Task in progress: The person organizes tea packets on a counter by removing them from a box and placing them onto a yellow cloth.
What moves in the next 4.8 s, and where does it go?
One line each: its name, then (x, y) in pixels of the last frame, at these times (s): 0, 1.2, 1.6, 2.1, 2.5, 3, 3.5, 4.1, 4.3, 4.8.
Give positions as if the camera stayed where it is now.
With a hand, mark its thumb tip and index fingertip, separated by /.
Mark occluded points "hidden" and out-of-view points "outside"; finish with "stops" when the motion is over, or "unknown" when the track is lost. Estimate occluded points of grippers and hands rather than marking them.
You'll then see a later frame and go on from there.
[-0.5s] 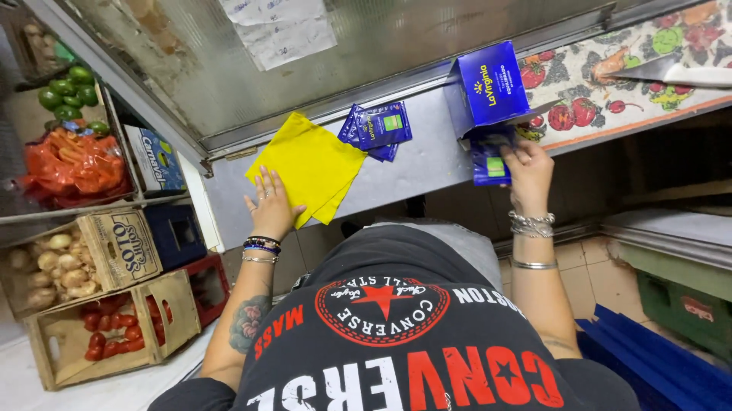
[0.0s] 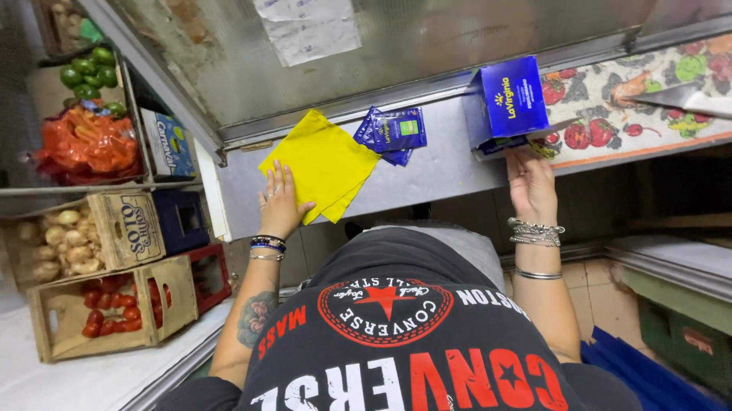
blue tea packet: (399, 129) (389, 130) (309, 154) (312, 176) (322, 185) (347, 189) (324, 176) (333, 204) (340, 212) (337, 154)
left hand: (313, 204)/(287, 168) (311, 213)/(282, 177) (317, 205)/(274, 154) (321, 208)/(275, 156) (323, 217)/(280, 158) (316, 219)/(293, 159) (310, 215)/(294, 162) (313, 217)/(298, 163) (312, 207)/(297, 162) (319, 212)/(299, 153)
right hand: (518, 151)/(527, 153) (403, 135)/(400, 129) (328, 183)/(309, 163) (318, 218)/(300, 189) (327, 228)/(309, 198) (347, 177)/(354, 182) (305, 204)/(311, 168) (342, 232)/(312, 198) (358, 222)/(323, 206) (340, 163)/(363, 167)

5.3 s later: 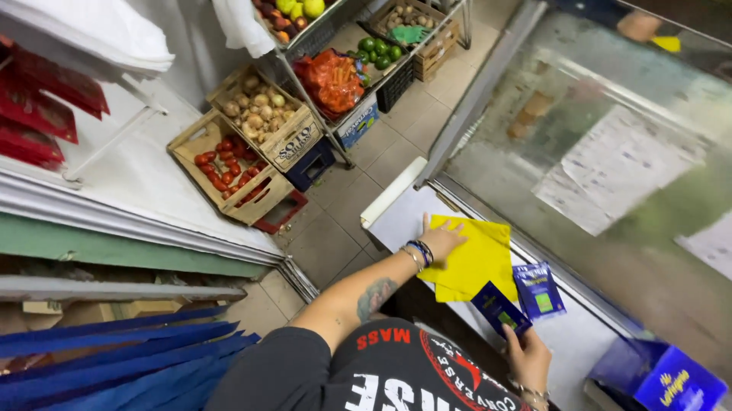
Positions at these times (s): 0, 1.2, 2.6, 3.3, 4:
blue tea packet: (500, 311) (594, 377) hidden hidden hidden
blue tea packet: (538, 290) (538, 290) (538, 290) (558, 278) (451, 260)
left hand: (444, 269)/(468, 239) (456, 258)/(461, 220) (463, 268)/(469, 240) (446, 267)/(459, 243) (434, 270)/(465, 223)
right hand: (505, 327)/(507, 335) (587, 379)/(584, 381) (615, 379)/(599, 379) (548, 284)/(574, 293) (458, 282)/(444, 255)

